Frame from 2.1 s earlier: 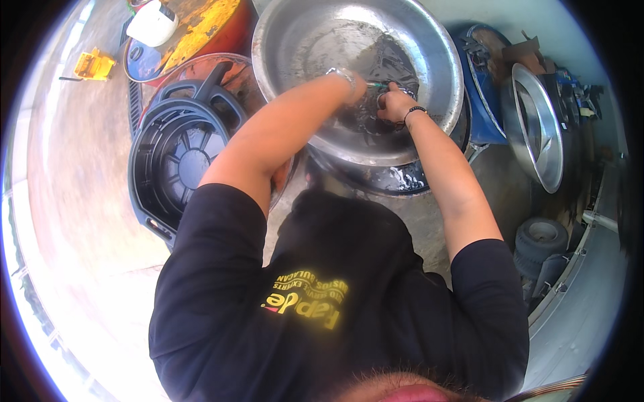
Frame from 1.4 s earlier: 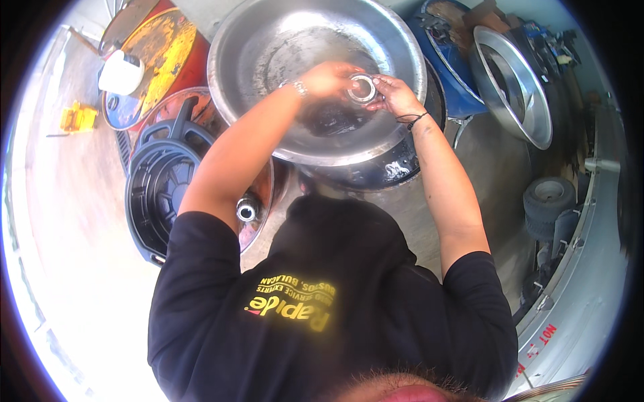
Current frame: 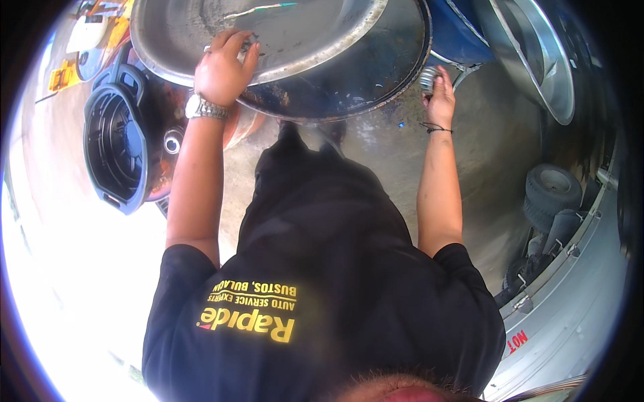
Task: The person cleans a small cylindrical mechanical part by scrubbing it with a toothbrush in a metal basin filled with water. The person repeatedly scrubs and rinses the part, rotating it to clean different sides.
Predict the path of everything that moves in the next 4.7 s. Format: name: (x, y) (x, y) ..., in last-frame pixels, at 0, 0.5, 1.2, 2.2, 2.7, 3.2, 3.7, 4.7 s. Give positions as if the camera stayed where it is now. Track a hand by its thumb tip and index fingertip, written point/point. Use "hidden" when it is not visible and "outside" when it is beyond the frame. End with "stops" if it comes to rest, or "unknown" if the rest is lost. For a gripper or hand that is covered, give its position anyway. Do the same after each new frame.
metal roller bearing: (430, 79) (426, 72) (433, 73) (401, 93) (402, 95) (399, 97) (411, 89) (393, 101)
left hand: (255, 46)/(246, 34) (255, 43)/(246, 32) (255, 44)/(246, 33) (252, 43)/(244, 34) (253, 43)/(244, 35) (258, 40)/(250, 26) (397, 93)/(396, 70) (341, 79)/(329, 73)
right hand: (436, 75)/(432, 65) (436, 67)/(430, 64) (441, 68)/(432, 65) (419, 88)/(414, 82) (414, 90)/(409, 91) (408, 91)/(408, 90) (411, 87)/(421, 70) (402, 98)/(399, 101)

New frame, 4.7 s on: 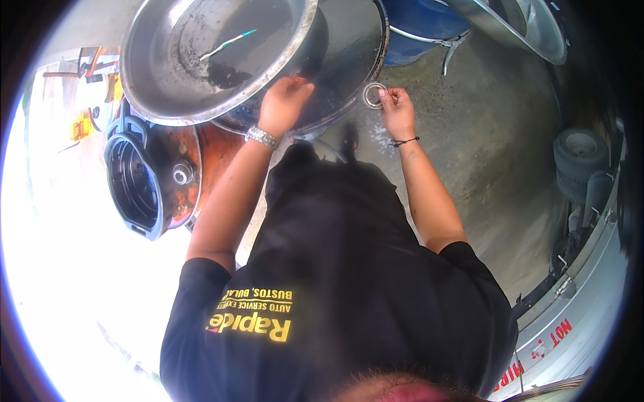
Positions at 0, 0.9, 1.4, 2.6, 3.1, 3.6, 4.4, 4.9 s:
metal roller bearing: (374, 95) (378, 87) (379, 84) (390, 85) (261, 48) (265, 36) (260, 32) (234, 23)
left hand: (310, 87)/(301, 85) (302, 96)/(295, 92) (299, 98)/(292, 95) (369, 117)/(357, 67) (270, 69)/(249, 54) (264, 53)/(265, 43) (261, 47)/(258, 38) (225, 35)/(234, 24)
right hand: (381, 90)/(381, 93) (389, 78)/(385, 82) (388, 76)/(386, 80) (389, 74)/(361, 83) (252, 38)/(277, 33) (328, 44)/(338, 45) (384, 143)/(389, 144) (254, 47)/(253, 35)

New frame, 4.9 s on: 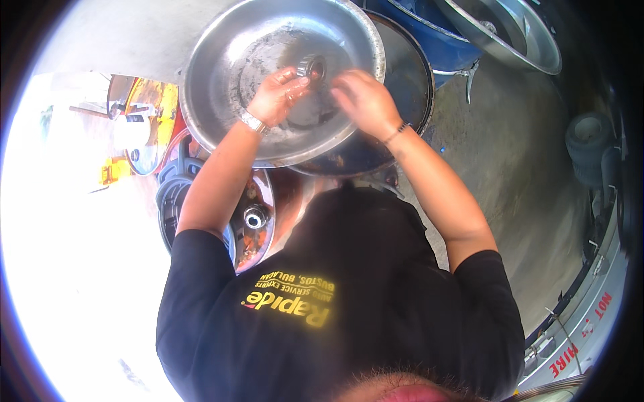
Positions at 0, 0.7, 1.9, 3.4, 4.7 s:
metal roller bearing: (311, 69) (310, 73) (304, 82) (269, 72) (293, 52)
white and green toothbrush: hidden hidden hidden (341, 82) (309, 65)
left hand: (305, 81)/(309, 71) (315, 93)/(318, 57) (298, 59)/(318, 73) (258, 60)/(270, 58) (276, 44)/(283, 39)
right hand: (340, 95)/(337, 83) (329, 99)/(303, 79) (315, 102)/(306, 96) (354, 75)/(353, 74) (321, 69)/(325, 78)

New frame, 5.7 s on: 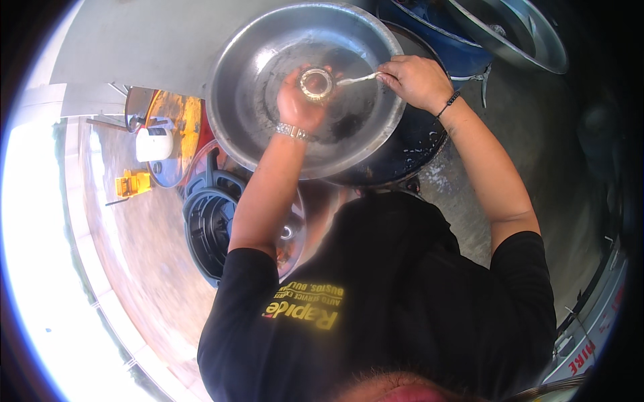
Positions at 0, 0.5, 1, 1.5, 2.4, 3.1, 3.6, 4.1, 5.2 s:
metal roller bearing: (316, 83) (310, 92) (303, 95) (326, 103) (312, 119) (304, 104) (328, 99) (339, 106) (326, 109)
white and green toothbrush: (362, 78) (358, 103) (352, 100) (362, 103) (356, 100) (354, 94) (354, 94) (358, 92) (363, 94)
left hand: (297, 71)/(310, 67) (289, 84)/(306, 79) (283, 89)/(296, 79) (308, 84)/(323, 81) (299, 105)/(313, 104) (283, 98)/(296, 89) (306, 85)/(322, 79) (322, 85)/(347, 87) (300, 81)/(339, 88)
right hand: (381, 77)/(382, 73) (369, 97)/(368, 98) (367, 100)/(370, 93) (376, 97)/(380, 91) (372, 87)/(366, 86) (367, 102)/(368, 101) (369, 110)/(371, 107) (380, 99)/(381, 96) (377, 97)/(379, 93)

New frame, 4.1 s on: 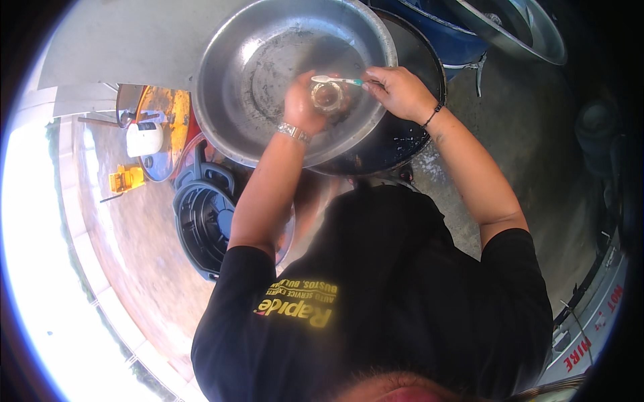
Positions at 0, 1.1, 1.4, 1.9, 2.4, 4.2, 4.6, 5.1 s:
metal roller bearing: (326, 95) (313, 98) (286, 100) (285, 96) (300, 101) (323, 90) (310, 77) (305, 77)
white and green toothbrush: (345, 80) (350, 83) (341, 79) (340, 93) (330, 89) (336, 80) (337, 102) (351, 90)
left hand: (308, 74)/(334, 75) (285, 70)/(325, 76) (269, 85)/(292, 83) (266, 88)/(286, 76) (277, 76)/(311, 78) (296, 80)/(313, 66) (289, 75)/(303, 60) (286, 70)/(302, 56)
right hand: (367, 87)/(370, 84) (364, 85)/(366, 81) (360, 77)/(360, 75) (355, 90)/(352, 87) (354, 94)/(349, 85) (361, 96)/(362, 91) (362, 111)/(360, 105) (372, 105)/(371, 98)

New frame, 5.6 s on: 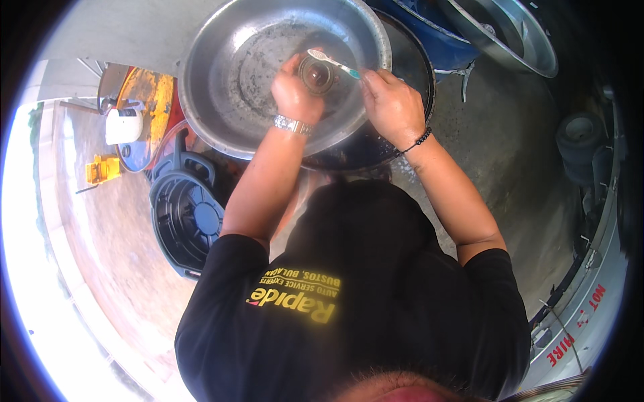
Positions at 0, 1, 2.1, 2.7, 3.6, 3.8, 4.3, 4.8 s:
metal roller bearing: (317, 74) (306, 65) (334, 77) (337, 80) (316, 82) (308, 84) (281, 77) (295, 76)
white and green toothbrush: (339, 65) (332, 89) (383, 76) (435, 105) (443, 119) (425, 109) (328, 59) (323, 78)
left hand: (287, 59)/(315, 50) (277, 51)/(302, 42) (336, 86)/(334, 66) (341, 91)/(335, 69) (322, 91)/(314, 72) (316, 82)/(311, 77) (265, 67)/(287, 71) (278, 64)/(299, 59)
right hand: (362, 87)/(361, 78) (368, 99)/(362, 86) (401, 94)/(401, 89) (442, 124)/(443, 120) (450, 139)/(451, 133) (435, 129)/(435, 119) (335, 69)/(335, 67) (349, 75)/(346, 68)

